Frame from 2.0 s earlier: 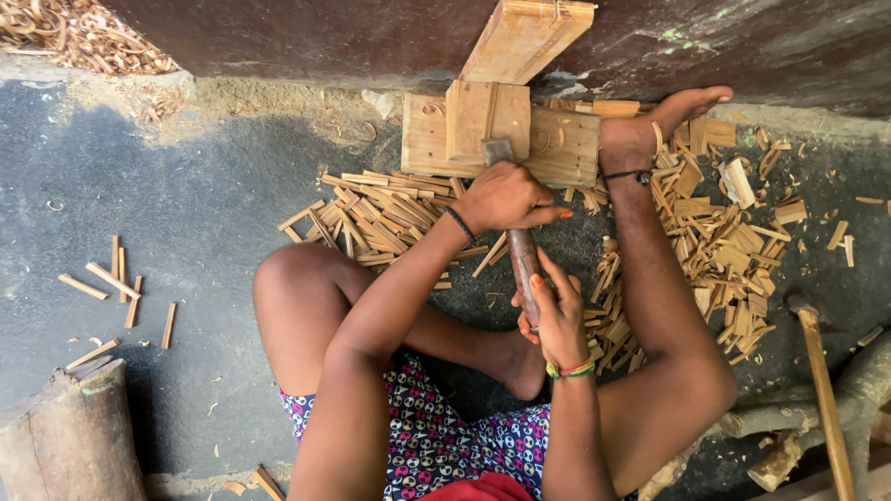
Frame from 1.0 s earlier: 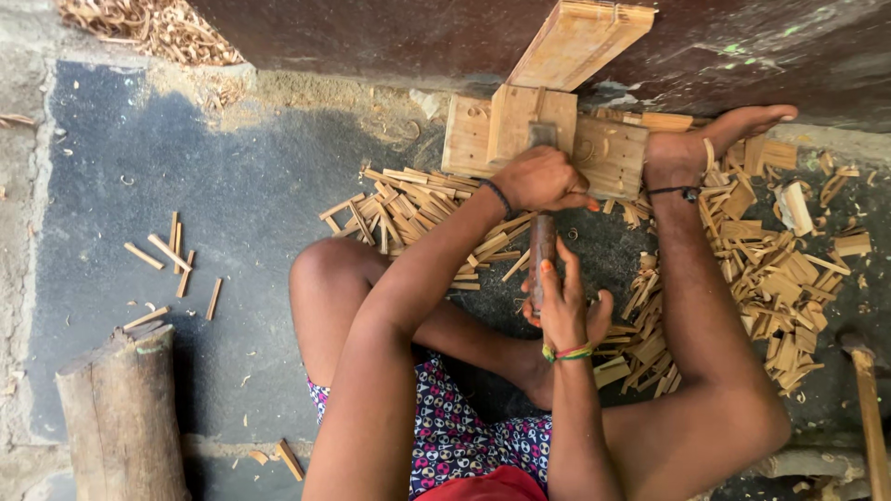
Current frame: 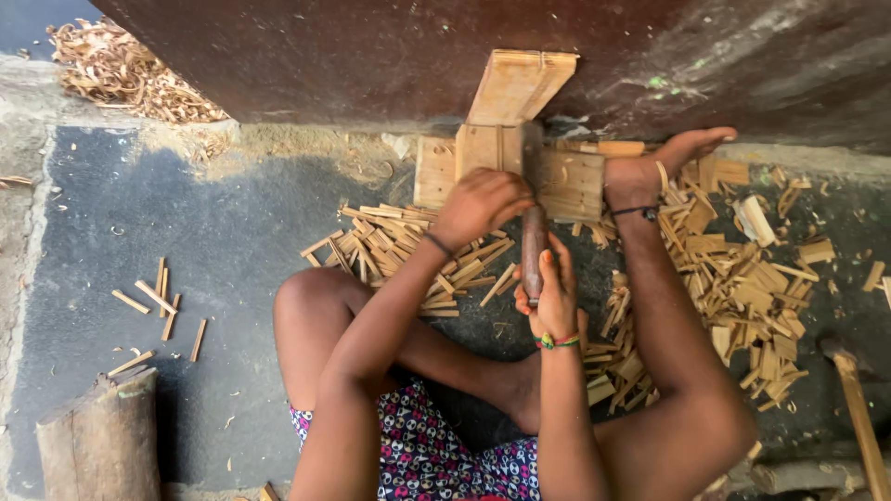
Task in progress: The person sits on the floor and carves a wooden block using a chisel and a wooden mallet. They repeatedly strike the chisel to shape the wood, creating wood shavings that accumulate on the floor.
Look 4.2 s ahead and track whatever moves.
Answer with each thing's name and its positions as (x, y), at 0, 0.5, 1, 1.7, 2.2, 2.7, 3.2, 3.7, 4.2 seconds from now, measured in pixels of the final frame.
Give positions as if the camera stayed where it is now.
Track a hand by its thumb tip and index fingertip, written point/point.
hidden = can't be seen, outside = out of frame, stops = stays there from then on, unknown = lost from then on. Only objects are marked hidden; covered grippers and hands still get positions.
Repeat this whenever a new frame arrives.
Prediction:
wide chisel with wooden handle: (533, 213) (546, 253) (558, 261) (530, 263) (524, 257) (519, 245) (513, 227) (507, 207) (513, 208)
left hand: (527, 209)/(522, 196) (503, 188)/(492, 153) (489, 165)/(479, 143) (575, 245)/(553, 240) (567, 237)/(538, 231) (559, 221)/(533, 216) (560, 207)/(526, 200) (559, 196)/(526, 181) (532, 183)/(515, 177)
right hand: (548, 252)/(542, 232) (553, 292)/(558, 272) (566, 305)/(570, 281) (550, 305)/(545, 283) (534, 297)/(532, 280) (530, 283)/(527, 267) (520, 265)/(521, 251) (507, 240)/(513, 227) (521, 242)/(518, 232)

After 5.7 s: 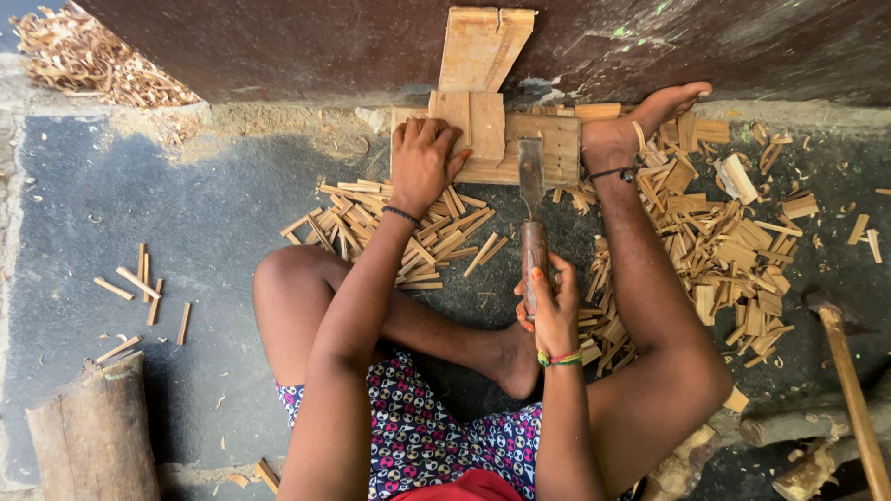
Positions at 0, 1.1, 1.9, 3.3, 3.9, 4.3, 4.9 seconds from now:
wide chisel with wooden handle: (533, 227) (496, 232) (490, 215) (600, 201) (613, 239) (578, 259) (567, 259)
thin wooden stick: (469, 120) (474, 113) (474, 113) (474, 113) (399, 99) (147, 243) (126, 319)
left hand: (469, 152)/(456, 136) (540, 212)/(523, 200) (532, 188)/(517, 188) (476, 142)/(446, 110) (384, 130)/(378, 122) (146, 284)/(123, 277) (323, 249)/(315, 237)
right hand: (536, 270)/(538, 255) (504, 277)/(507, 261) (492, 256)/(496, 247) (604, 231)/(594, 238) (608, 282)/(606, 279) (578, 301)/(580, 293) (564, 296)/(568, 291)

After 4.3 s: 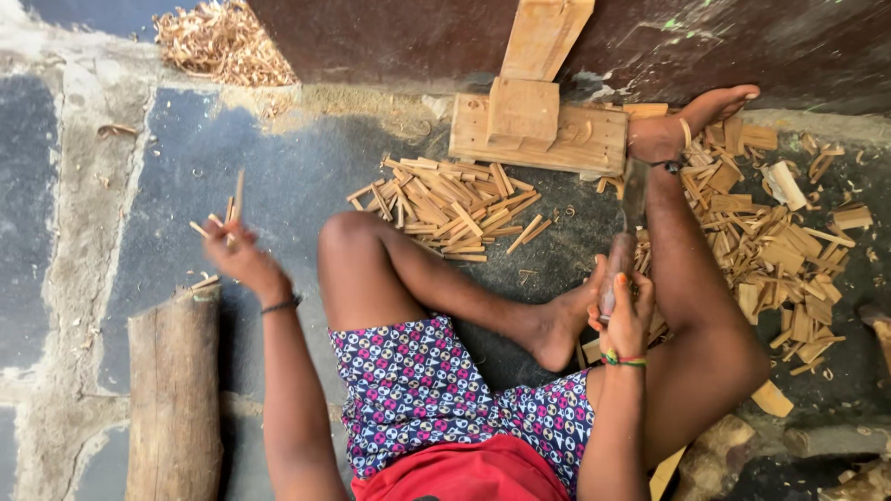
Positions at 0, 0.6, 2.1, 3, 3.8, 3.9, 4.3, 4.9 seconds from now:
wide chisel with wooden handle: (624, 238) (612, 240) (588, 243) (589, 246) (608, 236) (601, 238) stops
thin wooden stick: (238, 196) (213, 261) stops
left hand: (236, 223)/(219, 216) (386, 204)/(381, 192) (460, 211)/(449, 189) (471, 211)/(478, 197) (527, 132)/(534, 122) (531, 133)/(530, 120) (522, 127)/(533, 115) (527, 125)/(534, 102)
right hand: (621, 277)/(624, 273) (607, 275)/(612, 273) (583, 276)/(592, 273) (583, 279)/(592, 277) (594, 272)/(605, 270) (588, 272)/(600, 271) stops

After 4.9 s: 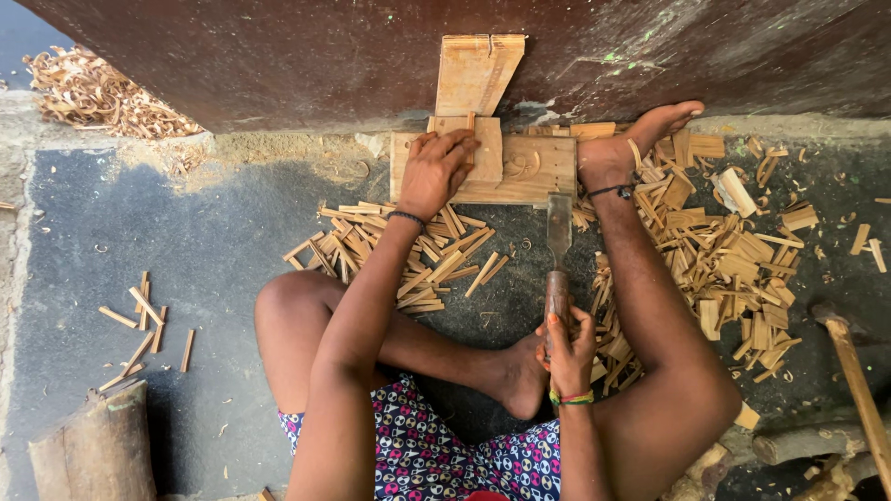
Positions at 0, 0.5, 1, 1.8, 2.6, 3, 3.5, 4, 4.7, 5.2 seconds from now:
wide chisel with wooden handle: (557, 276) (545, 267) (502, 262) (492, 248) (485, 194) (553, 218) (561, 237) (566, 241) (528, 247) (503, 254)
left hand: (472, 166)/(476, 143) (499, 187)/(478, 140) (553, 253)/(526, 241) (541, 230)/(506, 227) (537, 170)/(510, 162) (506, 202)/(487, 164) (479, 183)/(458, 146) (493, 163)/(461, 113) (472, 172)/(452, 126) (548, 242)/(533, 222)
right hand: (551, 317)/(562, 310) (542, 311)/(552, 300) (511, 307)/(513, 298) (524, 288)/(496, 291) (487, 227)/(491, 228) (559, 255)/(555, 257) (563, 275)/(560, 276) (565, 281)/(566, 282) (530, 290)/(534, 285) (516, 291)/(517, 288)

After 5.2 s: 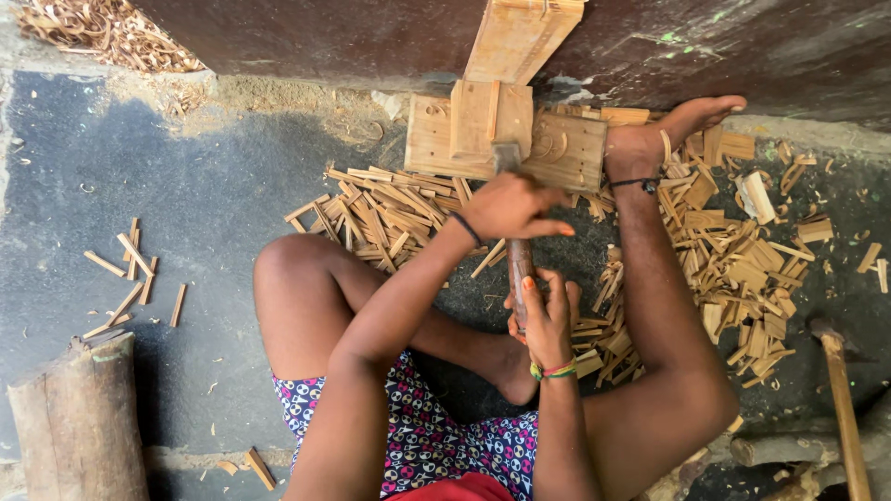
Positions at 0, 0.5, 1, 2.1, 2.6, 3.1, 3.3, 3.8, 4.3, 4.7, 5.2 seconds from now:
wide chisel with wooden handle: (517, 239) (514, 240) (516, 238) (503, 232) (499, 221) (495, 168) (494, 161) (521, 197) (531, 227) (519, 226) (511, 214)
left hand: (567, 233)/(551, 208) (566, 227)/(536, 219) (566, 224)/(535, 217) (557, 216)/(523, 210) (554, 203)/(522, 199) (553, 163)/(527, 157) (551, 155)/(531, 143) (580, 181)/(561, 170) (583, 208)/(569, 199) (570, 206)/(557, 195) (559, 191)/(528, 184)
right hand: (526, 280)/(526, 275) (526, 281)/(523, 278) (528, 278)/(523, 277) (520, 278)/(514, 277) (497, 261)/(499, 263) (492, 204)/(495, 212) (490, 195)/(493, 203) (529, 236)/(523, 239) (534, 267)/(536, 267) (520, 265)/(525, 265) (507, 252)/(514, 256)

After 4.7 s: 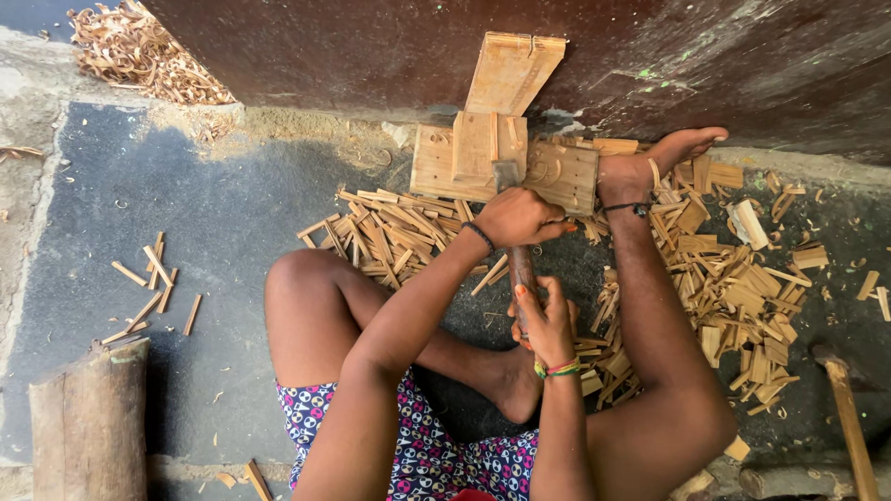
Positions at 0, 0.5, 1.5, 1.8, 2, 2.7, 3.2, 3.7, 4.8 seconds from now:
wide chisel with wooden handle: (518, 250) (510, 240) (497, 208) (489, 204) (502, 205) (519, 247) (528, 244) (528, 244) (508, 257)
left hand: (565, 232)/(554, 223) (554, 219)/(526, 213) (551, 189)/(514, 189) (547, 173)/(526, 172) (538, 185)/(517, 184) (489, 171)/(476, 143) (481, 167)/(465, 137) (537, 221)/(537, 176) (550, 242)/(512, 238)
right hand: (519, 287)/(524, 288) (506, 275)/(513, 280) (492, 242)/(501, 250) (484, 230)/(490, 240) (500, 232)/(502, 236) (515, 279)/(519, 279) (524, 285)/(528, 271) (522, 299)/(544, 268) (512, 303)/(524, 273)

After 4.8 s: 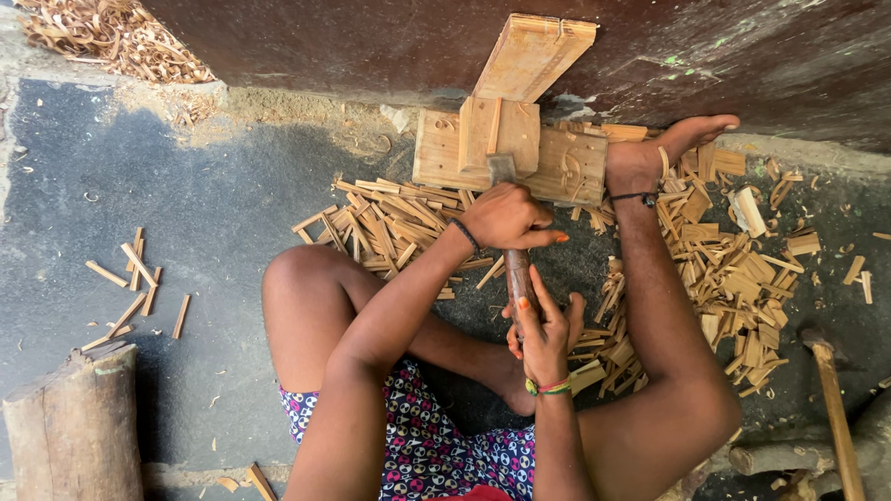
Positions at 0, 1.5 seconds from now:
wide chisel with wooden handle: (515, 252) (499, 242)
right hand: (520, 299)/(531, 267) (498, 291)/(513, 259)

